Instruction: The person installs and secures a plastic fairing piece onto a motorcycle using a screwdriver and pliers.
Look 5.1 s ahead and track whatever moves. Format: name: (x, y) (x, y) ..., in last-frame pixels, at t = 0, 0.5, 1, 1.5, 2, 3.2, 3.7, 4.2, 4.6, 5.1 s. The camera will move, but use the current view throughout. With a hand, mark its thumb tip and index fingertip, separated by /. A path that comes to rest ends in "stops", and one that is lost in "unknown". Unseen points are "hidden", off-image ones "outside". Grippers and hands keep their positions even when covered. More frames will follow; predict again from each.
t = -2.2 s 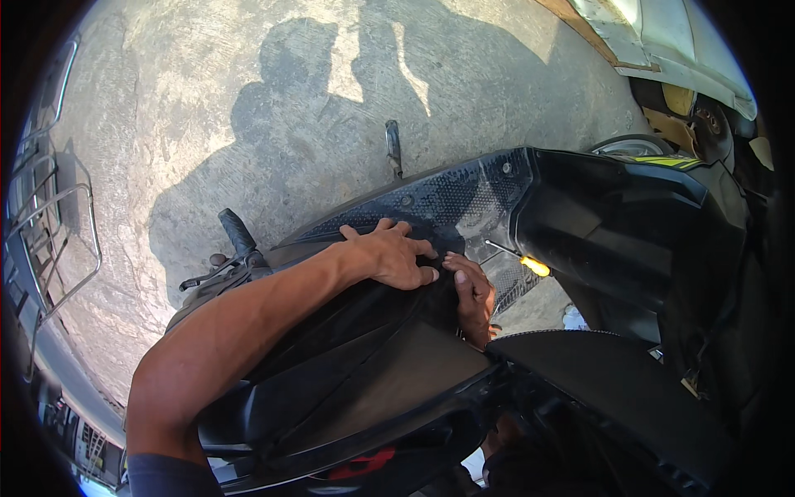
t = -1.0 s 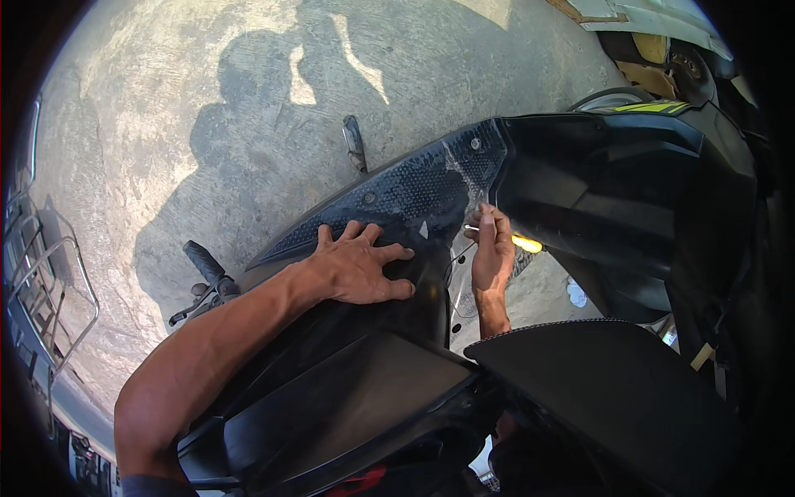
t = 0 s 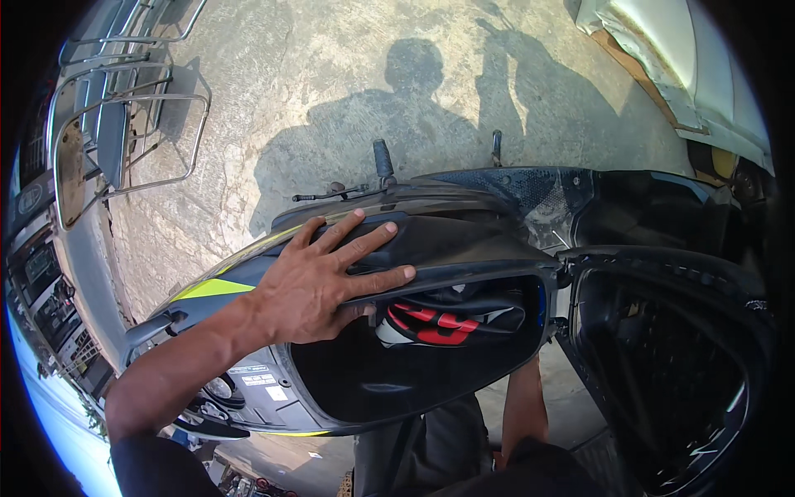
yellow-handled screwdriver: (559, 240) (571, 267) (579, 287) (524, 384) (537, 405) outside outside (485, 488) (488, 474) (486, 457)
small metal screw: hidden hidden hidden hidden (526, 350) (443, 424) (457, 405) (459, 368) (459, 364) (462, 361)
left hand: (363, 311)/(413, 271) (376, 285)/(392, 254) (543, 324)/(547, 316) (584, 250)/(583, 248) (528, 346)/(527, 343) (435, 419)/(447, 417) (446, 402)/(458, 398) (449, 372)/(459, 361) (453, 366)/(464, 361) (458, 363)/(468, 358)
right hand: (535, 290)/(534, 284) (542, 311)/(549, 300) (572, 289)/(580, 286) (497, 381)/(500, 378) (518, 401)/(529, 387) (497, 483)/(505, 468) (524, 470)/(524, 455) (519, 456)/(516, 435) (523, 453)/(521, 429) (526, 445)/(518, 420)

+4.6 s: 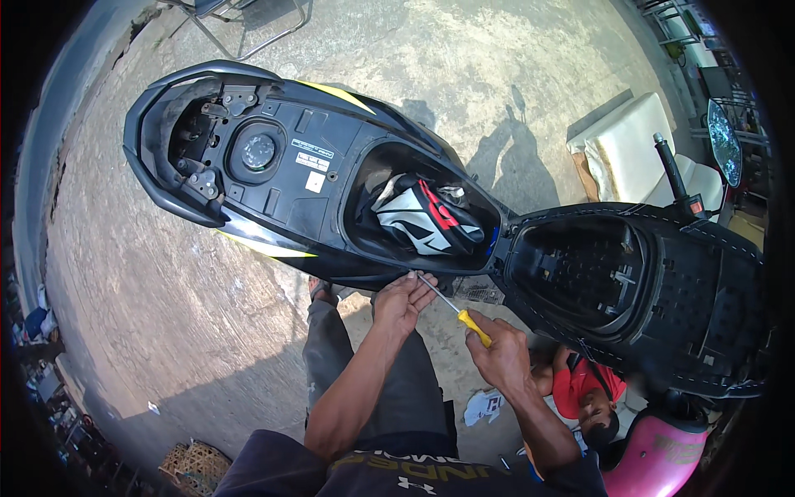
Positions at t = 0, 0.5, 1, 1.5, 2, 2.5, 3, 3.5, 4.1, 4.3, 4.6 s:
yellow-handled screwdriver: (462, 314) (464, 298) (455, 290) (457, 283) (456, 284) (453, 283) (450, 289) (439, 278) (450, 285) stops
left hand: (411, 272)/(419, 274) (414, 272)/(422, 272) (434, 276)/(429, 289) stops
right hand: (472, 334)/(472, 311) (480, 317)/(476, 294) (470, 306)/(471, 287) (478, 299)/(470, 279) (468, 289)/(470, 268) (467, 298)/(469, 263) (471, 296)/(474, 275) (461, 298)/(461, 260) (467, 307)/(468, 276) stops

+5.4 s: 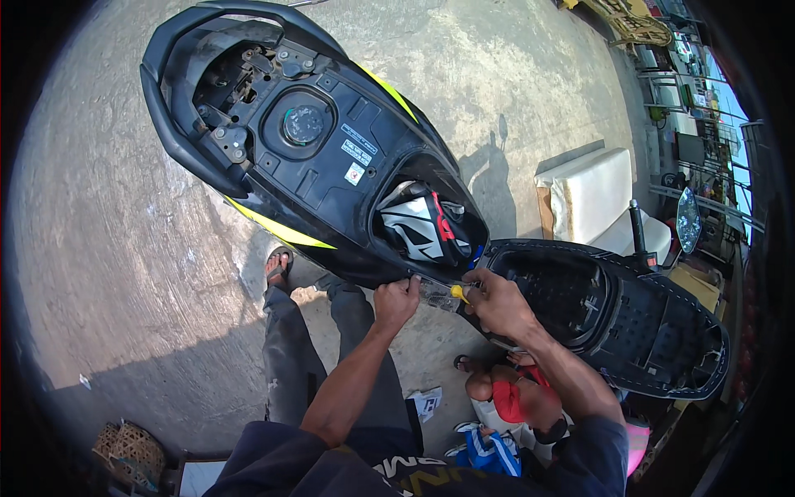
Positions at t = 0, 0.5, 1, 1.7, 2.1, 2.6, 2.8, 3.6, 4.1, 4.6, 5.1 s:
left hand: (417, 276)/(411, 288) (414, 274)/(407, 288) (412, 275)/(406, 291) (332, 343)/(328, 344) (384, 326)/(378, 327) (398, 329)/(395, 325) (464, 249)/(479, 240) (443, 192)/(455, 182) (444, 185)/(456, 176) stops
right hand: (467, 299)/(469, 277) (467, 306)/(472, 282) (468, 313)/(468, 284) (450, 296)/(454, 297) (439, 334)/(443, 334) (428, 351)/(432, 351) (428, 340)/(432, 339) (427, 318)/(431, 317) (439, 304)/(444, 303) (450, 286)/(455, 277) (448, 285)/(451, 281)

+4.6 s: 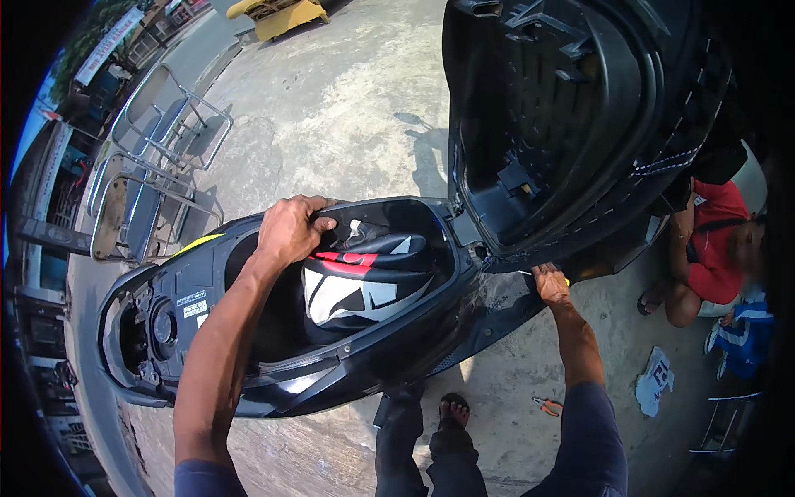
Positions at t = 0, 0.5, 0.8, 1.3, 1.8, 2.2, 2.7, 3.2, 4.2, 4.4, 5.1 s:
yellow-handled screwdriver: (547, 277) (525, 273) (561, 277) (542, 324) (493, 412) (351, 206) (340, 217) (356, 212) (355, 200) (350, 203) (336, 190)
left hand: (325, 223)/(324, 205) (321, 229)/(322, 211) (328, 228)/(329, 209) (325, 232)/(325, 213) (302, 255)/(326, 221) (312, 261)/(332, 232) (311, 261)/(334, 238) (330, 255)/(349, 239) stops
right hand: (531, 274)/(526, 261) (531, 274)/(531, 267) (537, 274)/(536, 258) (544, 271)/(542, 257) (483, 419)/(478, 417) (332, 219)/(336, 211) (328, 230)/(332, 222) (345, 221)/(357, 220) (370, 203)/(363, 185) (365, 205)/(354, 189) (352, 186)/(338, 178)

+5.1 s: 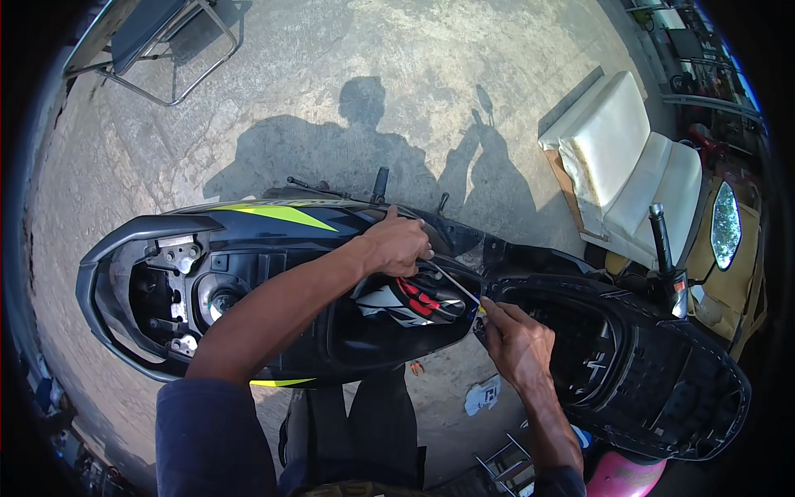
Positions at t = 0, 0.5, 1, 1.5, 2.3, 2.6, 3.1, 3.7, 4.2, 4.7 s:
yellow-handled screwdriver: (478, 304) (477, 285) (479, 283) (479, 288) (477, 289) (479, 283) (480, 281) (475, 271) (478, 282) (480, 281)
right hand: (490, 320)/(486, 301) (493, 306)/(496, 284) (492, 302)/(502, 287) (500, 305)/(498, 288) (495, 310)/(496, 280) (495, 304)/(499, 278) (506, 298)/(506, 280) (497, 275)/(505, 270) (496, 306)/(493, 269) (496, 306)/(498, 279)

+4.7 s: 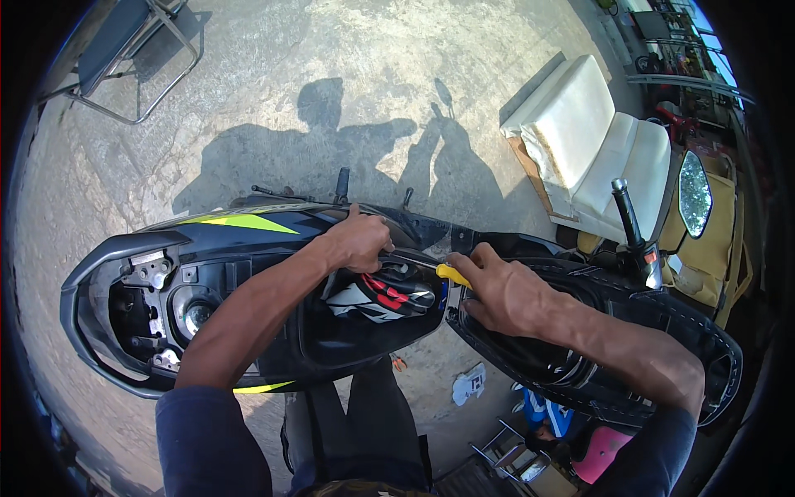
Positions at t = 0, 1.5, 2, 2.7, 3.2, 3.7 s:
yellow-handled screwdriver: (441, 270) (437, 273) (441, 274) (449, 278) (449, 278) (453, 288)
left hand: (369, 266)/(384, 248) (369, 266)/(387, 245) (384, 250)/(390, 228) (392, 232)/(392, 225) (394, 231)/(393, 227) (387, 230)/(388, 231)
right hand: (460, 293)/(460, 266) (457, 292)/(453, 263) (462, 296)/(457, 270) (471, 294)/(464, 268) (466, 291)/(465, 272) (463, 294)/(465, 292)

